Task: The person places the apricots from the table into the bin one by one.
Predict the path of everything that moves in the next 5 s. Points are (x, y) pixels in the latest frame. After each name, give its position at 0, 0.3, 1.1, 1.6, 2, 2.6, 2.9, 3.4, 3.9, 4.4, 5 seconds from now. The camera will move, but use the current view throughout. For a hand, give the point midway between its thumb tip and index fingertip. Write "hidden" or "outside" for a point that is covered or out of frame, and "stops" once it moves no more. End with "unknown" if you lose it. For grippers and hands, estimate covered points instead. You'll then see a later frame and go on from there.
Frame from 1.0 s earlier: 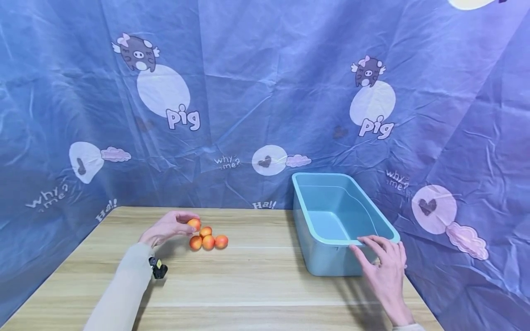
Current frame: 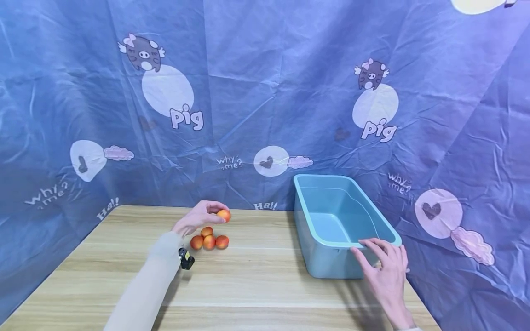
orange apricot: (224, 215) (233, 213) (259, 204) (275, 203) (285, 205) (304, 206) (310, 206) (318, 211) (318, 213) (323, 225) (329, 240)
left hand: (230, 219) (240, 216) (267, 207) (285, 205) (295, 206) (313, 208) (320, 209) (327, 214) (328, 216) (328, 215) (320, 213)

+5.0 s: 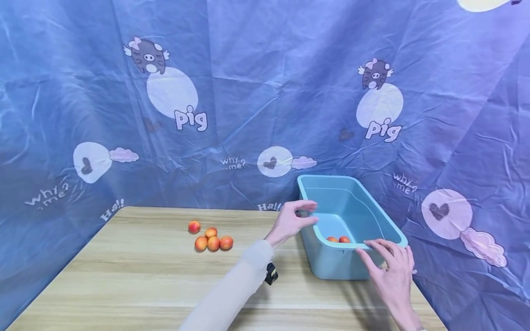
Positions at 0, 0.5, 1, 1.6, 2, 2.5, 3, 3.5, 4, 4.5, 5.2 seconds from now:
red-orange apricot: (194, 227) (194, 227) (194, 227) (194, 227) (194, 227) (194, 227) (195, 227) (194, 227) (195, 226) (201, 217) (226, 212)
left hand: (324, 213) (304, 214) (280, 219) (250, 226) (227, 225) (206, 222) (199, 224) (199, 229) (201, 229) (209, 218) (235, 214)

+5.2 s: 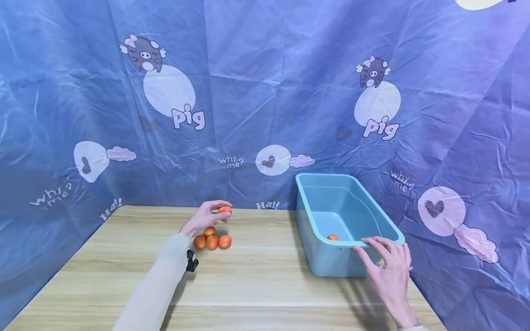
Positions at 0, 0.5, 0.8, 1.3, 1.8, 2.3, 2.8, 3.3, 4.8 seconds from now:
red-orange apricot: (224, 211) (241, 211) (252, 211) (268, 212) (282, 207) (296, 206) (310, 209) (322, 212) hidden
left hand: (234, 213) (250, 214) (262, 214) (278, 215) (291, 209) (305, 207) (320, 210) (332, 213) (336, 215)

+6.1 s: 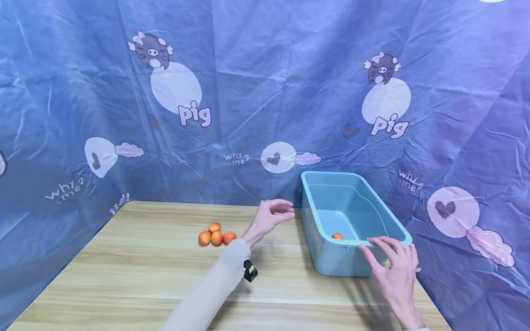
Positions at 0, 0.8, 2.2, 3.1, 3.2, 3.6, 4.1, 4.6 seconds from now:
orange apricot: (205, 238) (205, 238) (204, 239) (205, 235) (205, 230) (210, 219) (238, 213) (257, 210)
left hand: (298, 212) (250, 218) (211, 239) (213, 235) (212, 231) (217, 220) (244, 215) (264, 212)

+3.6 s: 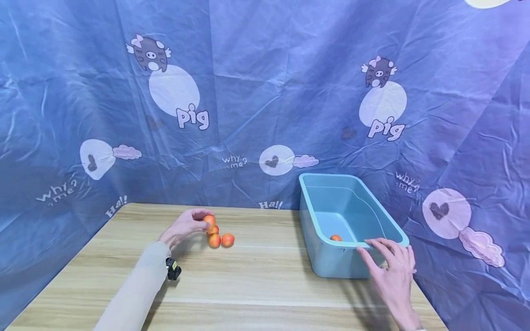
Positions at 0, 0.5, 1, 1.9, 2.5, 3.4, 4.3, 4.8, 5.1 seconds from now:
orange apricot: (209, 222) (236, 215) (255, 212) (284, 210) (304, 206) (322, 208) hidden hidden hidden
left hand: (216, 223) (242, 218) (262, 214) (293, 213) (314, 210) (333, 210) (334, 208) (318, 209) (302, 211)

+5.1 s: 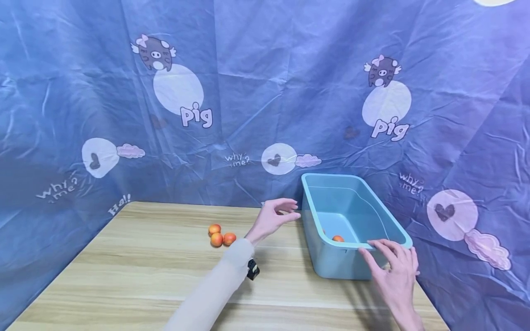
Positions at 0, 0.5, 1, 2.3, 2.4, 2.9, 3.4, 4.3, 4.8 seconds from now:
orange apricot: (216, 240) (216, 240) (216, 240) (211, 246) (210, 247) (209, 248) (212, 239) (231, 219) (249, 212)
left hand: (304, 211) (273, 219) (243, 221) (218, 250) (218, 252) (216, 253) (216, 242) (238, 220) (256, 213)

